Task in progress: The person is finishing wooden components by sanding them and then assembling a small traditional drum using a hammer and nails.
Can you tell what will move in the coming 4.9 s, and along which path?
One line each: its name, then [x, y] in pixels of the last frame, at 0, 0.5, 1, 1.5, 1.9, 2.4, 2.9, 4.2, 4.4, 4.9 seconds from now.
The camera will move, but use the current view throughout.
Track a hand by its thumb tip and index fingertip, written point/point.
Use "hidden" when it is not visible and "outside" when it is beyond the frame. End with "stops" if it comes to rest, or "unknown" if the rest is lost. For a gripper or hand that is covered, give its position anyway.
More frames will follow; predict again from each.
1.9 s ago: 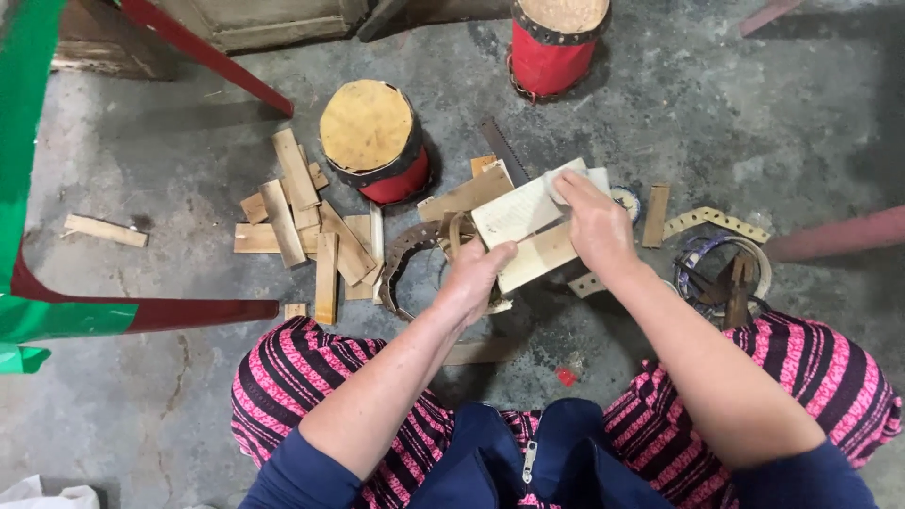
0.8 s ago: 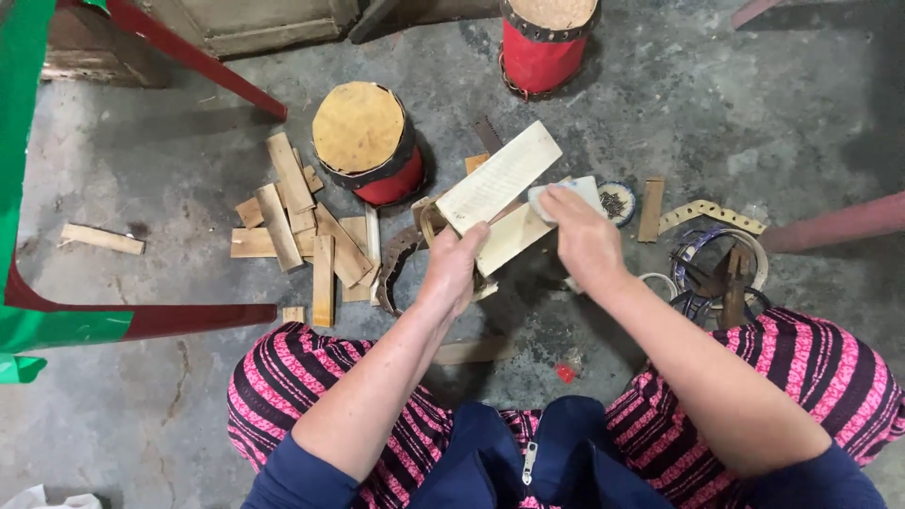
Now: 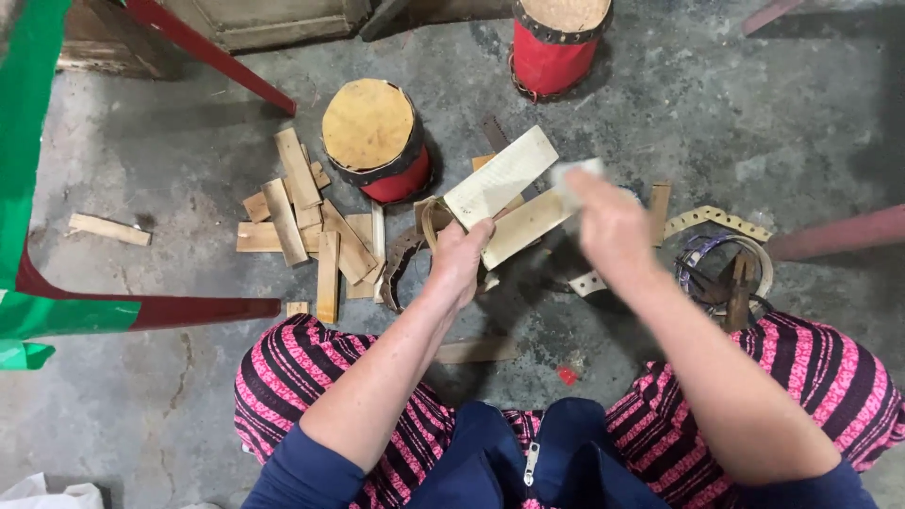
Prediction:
pale wooden slats joined to a bamboo hoop: [509, 198] [507, 198] [523, 217] [535, 219] [536, 221] [521, 192] stops
sandpaper piece, dark red with white back: [577, 178] [557, 206] [573, 191] [584, 171] [539, 203] [643, 143] [603, 186] [618, 174] stops
left hand: [486, 225]/[480, 218] [486, 228]/[483, 219] [506, 240]/[502, 229] [512, 243]/[509, 235] [514, 250]/[513, 239] [483, 217]/[482, 210] [490, 219]/[490, 212] [485, 221]/[482, 211] [486, 222]/[481, 212] [497, 208]/[484, 202]
right hand: [586, 197]/[568, 177] [553, 222]/[534, 205] [567, 206]/[550, 184] [588, 187]/[569, 170] [546, 218]/[523, 198] [655, 155]/[641, 129] [614, 163]/[611, 165] [606, 165]/[619, 156] [599, 170]/[611, 159] [602, 161]/[615, 152]

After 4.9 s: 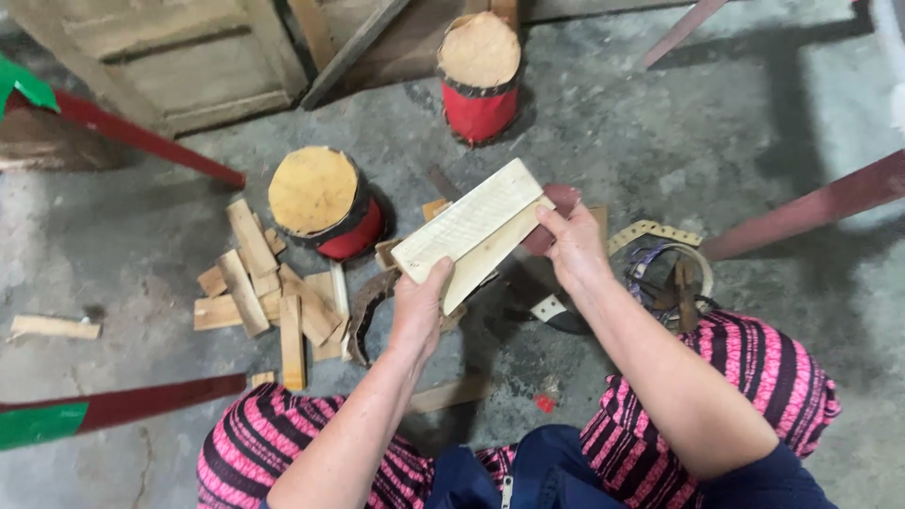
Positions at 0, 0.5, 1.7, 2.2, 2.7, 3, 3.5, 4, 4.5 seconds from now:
pale wooden slats joined to a bamboo hoop: [471, 236] [455, 229] [425, 248] [426, 241] [454, 238] [470, 258] [483, 249] [467, 240] [455, 237]
sandpaper piece, dark red with white back: [554, 213] [561, 179] [502, 229] [494, 228] [526, 191] [481, 233] [474, 241] [500, 237] [519, 218]
left hand: [447, 259]/[436, 254] [420, 258]/[421, 246] [398, 266]/[392, 259] [402, 260]/[401, 252] [427, 256]/[427, 251] [460, 268]/[448, 261] [463, 264]/[457, 259] [443, 257]/[438, 251] [431, 254]/[424, 247]
right hand: [537, 205]/[548, 196] [576, 176]/[573, 157] [473, 246]/[463, 260] [478, 241]/[466, 250] [532, 218]/[519, 190] [483, 249]/[465, 235] [485, 258]/[455, 245] [496, 255]/[467, 240] [519, 233]/[492, 221]

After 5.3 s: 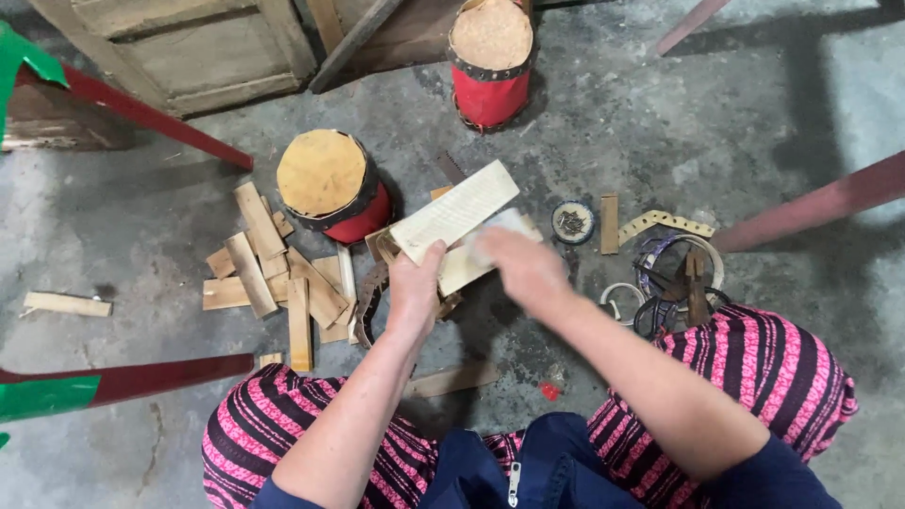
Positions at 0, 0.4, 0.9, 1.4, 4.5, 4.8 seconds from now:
pale wooden slats joined to a bamboo hoop: [458, 230] [400, 240] [393, 264] [398, 248] stops
sandpaper piece, dark red with white back: [498, 230] [535, 201] [538, 208] [544, 218] [508, 371] [501, 380]
left hand: [440, 239]/[434, 237] [389, 245]/[372, 244] [392, 263]/[379, 271] [394, 235]/[383, 247] unknown
right hand: [499, 251]/[480, 237] [549, 202]/[532, 186] [554, 204]/[539, 189] [557, 214]/[543, 200] [501, 344]/[499, 345] [428, 312]/[413, 283]

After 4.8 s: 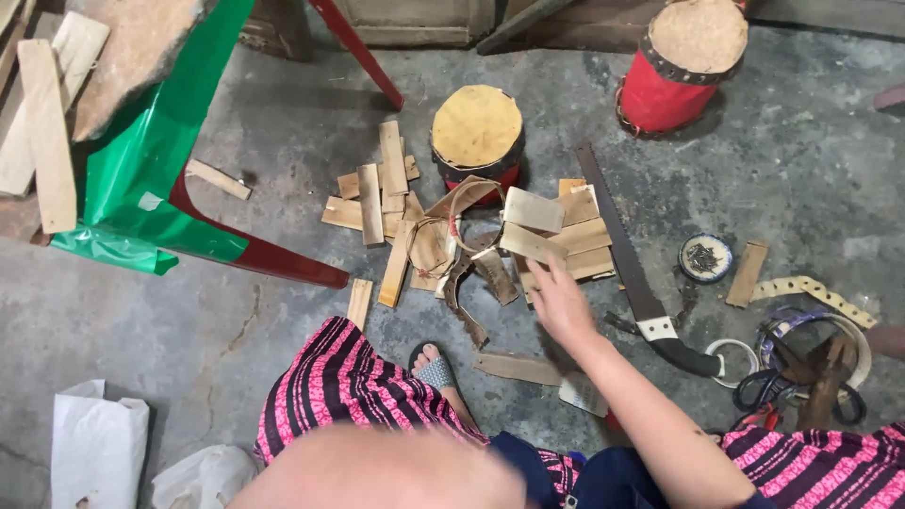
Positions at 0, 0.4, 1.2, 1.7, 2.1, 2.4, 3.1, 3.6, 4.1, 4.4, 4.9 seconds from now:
pale wooden slats joined to a bamboo hoop: [512, 226] [503, 229] [419, 249] [419, 262] stops
small red drum with yellow skin: [477, 139] [477, 139] [477, 139] [477, 139] [477, 139] [477, 139] [468, 135] [476, 139] [475, 126] [548, 103] [621, 311]
flat panel of wooden slats: [577, 238] [577, 238] [577, 238] [561, 230] [556, 229] [584, 217] [593, 204] stops
brown perforated leather strip: [454, 291] [454, 291] [454, 291] [471, 221] [489, 227] stops
right hand: [534, 297]/[531, 264] [488, 260]/[489, 250] [449, 235]/[445, 215] [494, 229]/[491, 209] [503, 249]/[485, 224] [528, 199]/[525, 180] [502, 136]/[514, 138] [505, 141]/[523, 146] [504, 134]/[519, 138] [587, 134]/[601, 123] [649, 319]/[654, 318]

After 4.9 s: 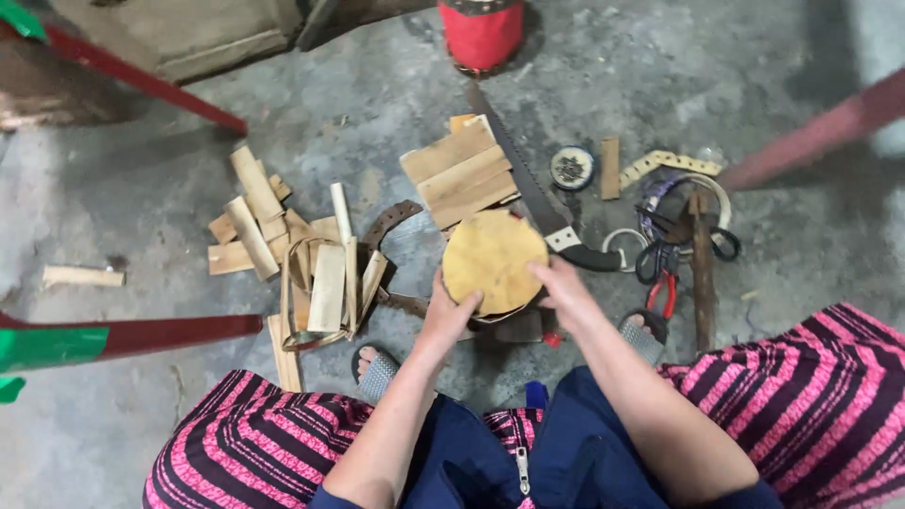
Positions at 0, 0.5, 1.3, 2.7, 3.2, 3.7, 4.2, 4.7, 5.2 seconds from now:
small red drum with yellow skin: [495, 264] [453, 245] [450, 238] [435, 237] stops
left hand: [484, 284]/[443, 260] [445, 267]/[407, 249] [430, 261]/[398, 250] [452, 292]/[443, 264] [457, 298]/[448, 269] stops
right hand: [525, 261]/[537, 256] [479, 244]/[490, 227] [495, 221]/[501, 214] [562, 197]/[560, 191] [562, 189]/[557, 180] [564, 186]/[561, 191] [553, 191]/[557, 189] [556, 185]/[558, 187] [552, 183]/[546, 175]

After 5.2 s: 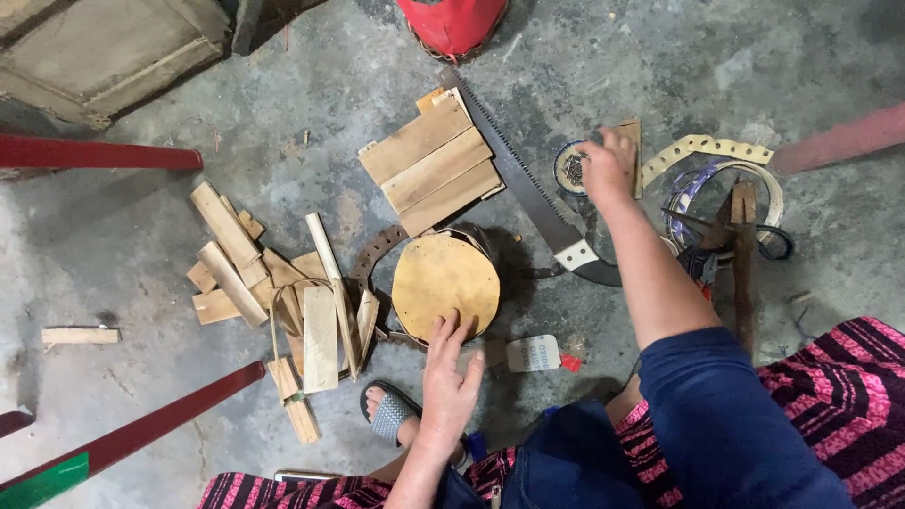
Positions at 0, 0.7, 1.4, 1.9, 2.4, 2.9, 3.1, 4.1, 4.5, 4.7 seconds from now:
right hand: [588, 163]/[580, 154] [596, 164]/[590, 158] [597, 161]/[594, 158] [588, 173]/[591, 175] [591, 169]/[594, 162] [598, 157]/[593, 155] [596, 155]/[589, 157] [592, 162]/[591, 158] [569, 163]/[578, 160] [570, 162]/[578, 160]

